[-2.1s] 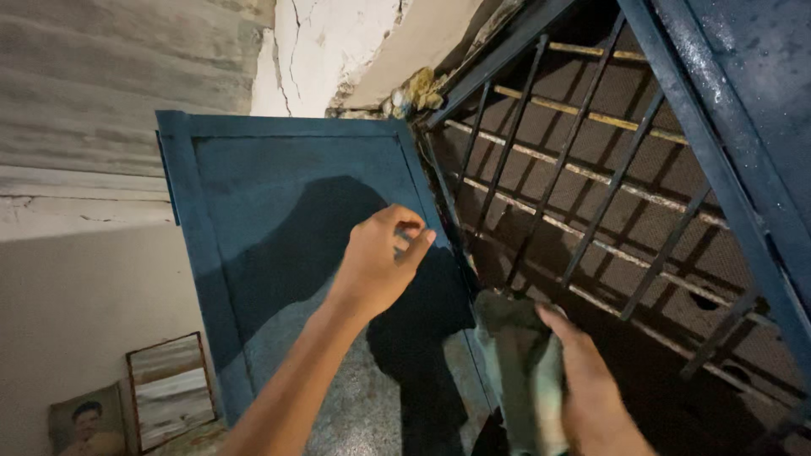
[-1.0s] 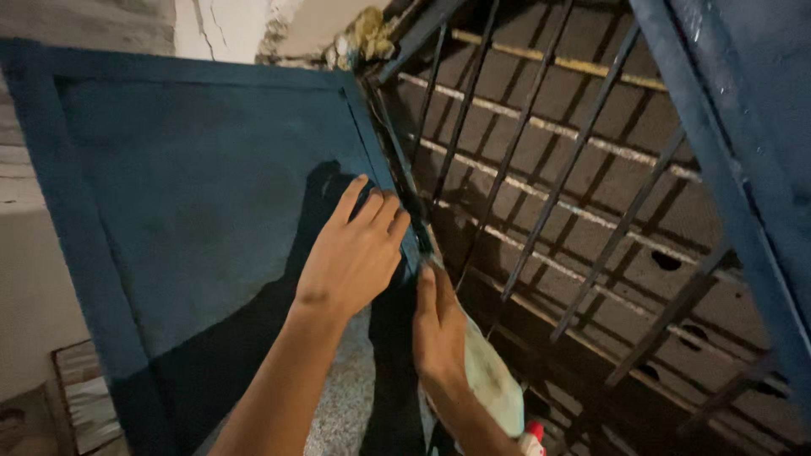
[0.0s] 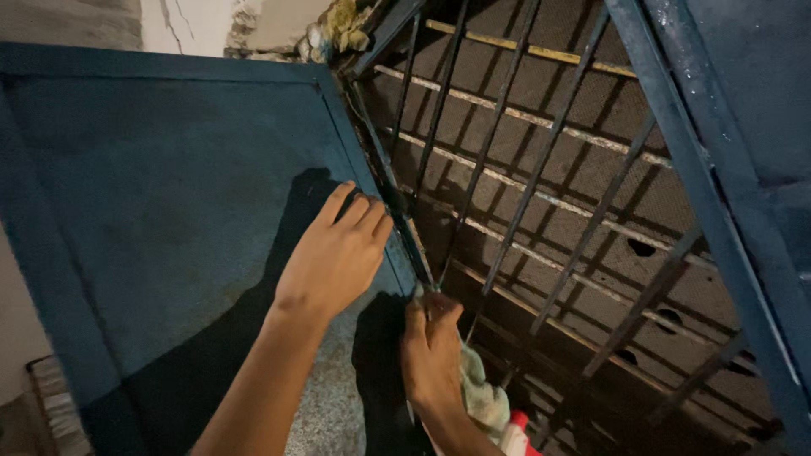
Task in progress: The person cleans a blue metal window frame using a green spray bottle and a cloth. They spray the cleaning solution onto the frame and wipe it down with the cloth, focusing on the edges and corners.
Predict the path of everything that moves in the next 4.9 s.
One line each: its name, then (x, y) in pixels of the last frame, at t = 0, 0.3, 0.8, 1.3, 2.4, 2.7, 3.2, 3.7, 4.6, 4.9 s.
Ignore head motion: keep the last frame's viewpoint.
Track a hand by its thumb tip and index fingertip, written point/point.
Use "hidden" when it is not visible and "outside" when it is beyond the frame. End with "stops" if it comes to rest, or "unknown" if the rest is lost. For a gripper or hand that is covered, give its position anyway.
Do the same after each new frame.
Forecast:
pale green cloth: (479, 390) (473, 357) (446, 381) (406, 291) (391, 305) (413, 182) (431, 235) (428, 211) (418, 176) (427, 179)
left hand: (378, 247)/(377, 218) (378, 248)/(381, 216) (375, 244)/(382, 220) (353, 226)/(351, 190) (309, 159)/(310, 125) (308, 164)/(309, 132) (306, 154)/(307, 135) (311, 153)/(310, 137) (306, 158)/(306, 132) (303, 159)/(306, 137)
right hand: (417, 300)/(430, 299) (393, 266)/(413, 250) (394, 262)/(412, 237) (367, 165)/(384, 138) (371, 223)/(378, 197) (358, 139)/(366, 92) (386, 180)/(356, 141) (378, 132)/(346, 98) (352, 98)/(341, 98) (362, 104)/(341, 109)

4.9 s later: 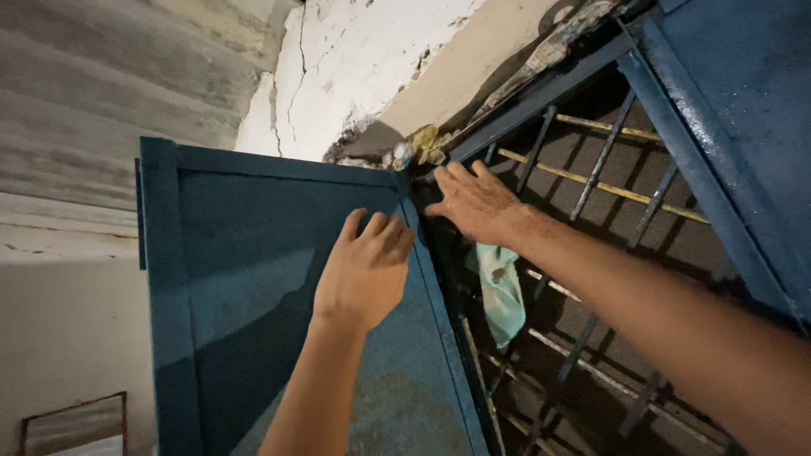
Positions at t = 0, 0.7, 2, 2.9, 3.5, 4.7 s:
pale green cloth: (499, 281) (495, 289) (457, 144) (486, 282) (477, 266) (487, 286)
right hand: (447, 209)/(425, 210) (461, 223)/(431, 223) (479, 67)/(497, 75) (454, 230)/(439, 220) (445, 210)/(422, 198) (458, 239)/(428, 199)

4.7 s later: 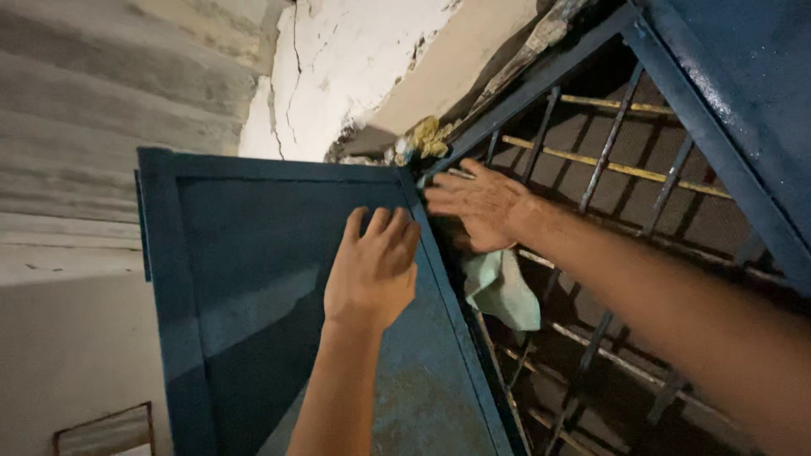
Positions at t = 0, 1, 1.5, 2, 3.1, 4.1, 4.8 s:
pale green cloth: (497, 281) (535, 346) (461, 306) (461, 321) (480, 340) (464, 304) (462, 313)
right hand: (463, 235)/(430, 197) (485, 276)/(470, 273) (426, 219)/(425, 184) (426, 226)/(421, 201) (433, 252)/(428, 209) (413, 215)/(417, 187) (419, 216)/(418, 195)

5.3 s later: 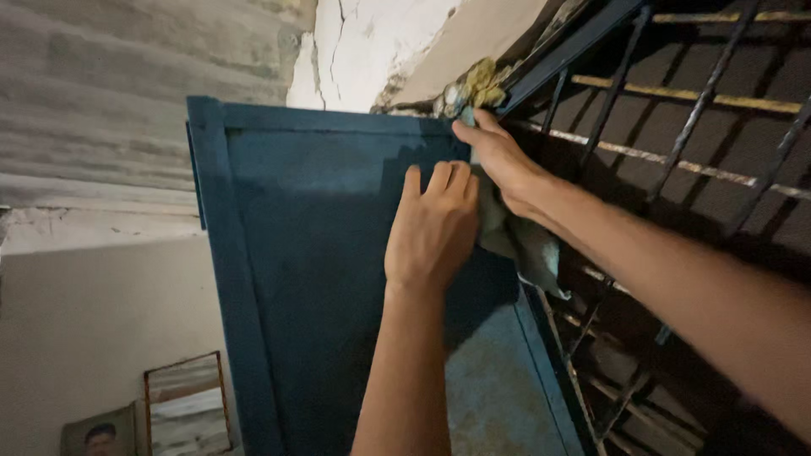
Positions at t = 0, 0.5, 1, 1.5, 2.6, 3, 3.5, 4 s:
pale green cloth: (513, 231) (518, 293) (545, 313) (533, 311) (618, 355) outside outside outside
left hand: (467, 200)/(461, 186) (472, 212)/(465, 182) (465, 210)/(464, 182) (469, 215)/(467, 191) (687, 444)/(607, 410) outside outside outside
right hand: (457, 129)/(466, 111) (515, 248)/(504, 218) (494, 242)/(500, 223) (487, 199)/(472, 196) (674, 335)/(633, 321) (733, 404)/(713, 326) outside outside

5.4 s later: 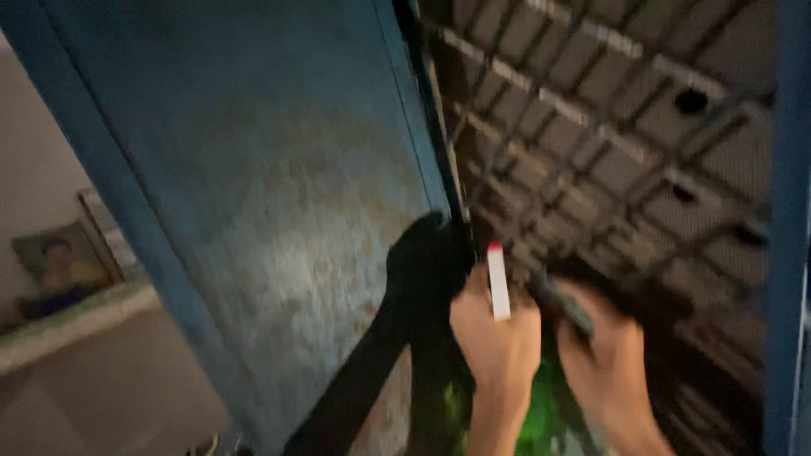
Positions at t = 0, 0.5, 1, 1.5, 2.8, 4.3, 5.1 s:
pale green cloth: (564, 308) (580, 311) (544, 304) (448, 197) (442, 239) (453, 185) (475, 198)
green spray bottle: (535, 399) (547, 440) (517, 396) (498, 387) stops
left hand: (506, 285)/(509, 288) (542, 316)/(540, 311) (519, 373)/(501, 321) (376, 157)/(392, 136) (332, 105)/(338, 90) (331, 114)/(325, 60) (341, 117)/(337, 64)
right hand: (569, 328)/(563, 291) (566, 301)/(564, 271) (522, 234)/(534, 168) (402, 77)/(377, 29) (415, 164)/(408, 105) (402, 134)/(388, 96) (452, 165)/(467, 141)

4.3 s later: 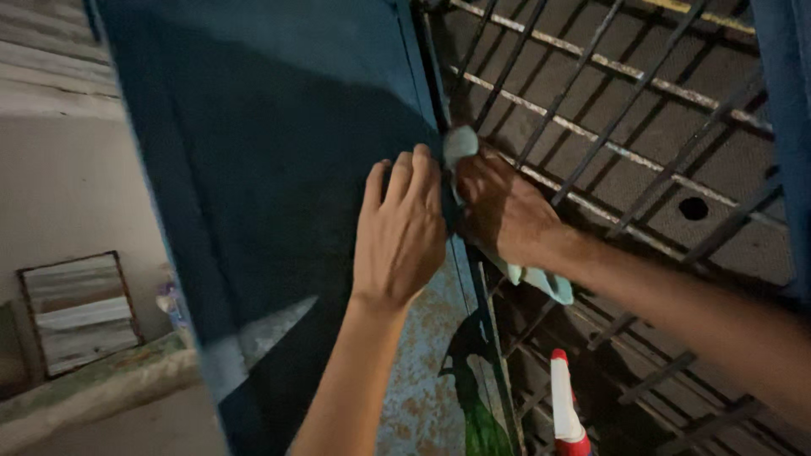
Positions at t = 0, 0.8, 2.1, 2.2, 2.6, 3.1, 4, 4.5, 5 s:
pale green cloth: (513, 260) (524, 271) (499, 257) (502, 259) (513, 268) (594, 317) outside outside outside
green spray bottle: (570, 437) (570, 437) (570, 437) (570, 437) (570, 437) outside outside outside outside
left hand: (425, 199)/(425, 155) (428, 200)/(428, 157) (458, 216)/(453, 202) (460, 218)/(456, 200) (479, 235)/(474, 223) (609, 400)/(566, 361) (510, 450)/(503, 441) outside (560, 431)/(554, 430)
right hand: (466, 213)/(454, 180) (502, 240)/(516, 220) (521, 300)/(526, 297) (523, 305)/(530, 308) (542, 275)/(514, 271) (654, 371)/(644, 339) outside/(614, 444) outside/(587, 455) (668, 438)/(649, 433)

